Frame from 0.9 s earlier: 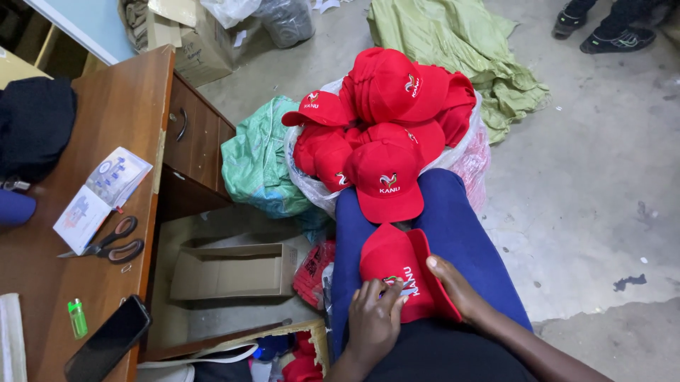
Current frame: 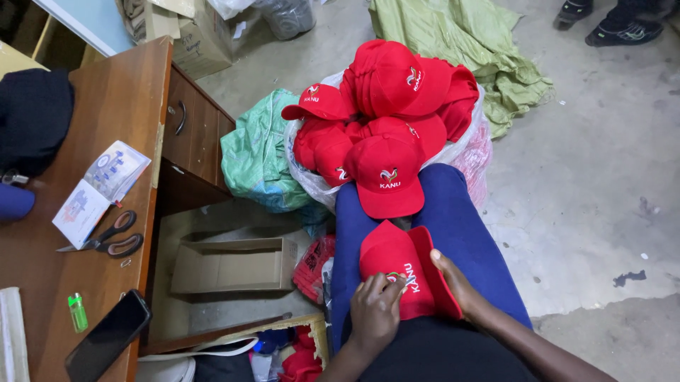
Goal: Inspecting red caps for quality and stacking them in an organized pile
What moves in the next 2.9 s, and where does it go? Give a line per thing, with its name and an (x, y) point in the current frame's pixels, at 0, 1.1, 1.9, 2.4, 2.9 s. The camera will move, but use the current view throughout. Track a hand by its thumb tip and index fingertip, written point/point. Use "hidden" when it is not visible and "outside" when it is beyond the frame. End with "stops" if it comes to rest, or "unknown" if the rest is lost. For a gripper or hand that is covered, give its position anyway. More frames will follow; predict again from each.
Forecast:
left hand: (399, 288)/(406, 278) (407, 299)/(406, 284) (409, 299)/(409, 285) (410, 298)/(410, 283) (407, 291)/(410, 282)
right hand: (429, 251)/(401, 259) (434, 245)/(402, 253) (434, 243)/(409, 244) (433, 243)/(406, 248) (431, 245)/(404, 248)

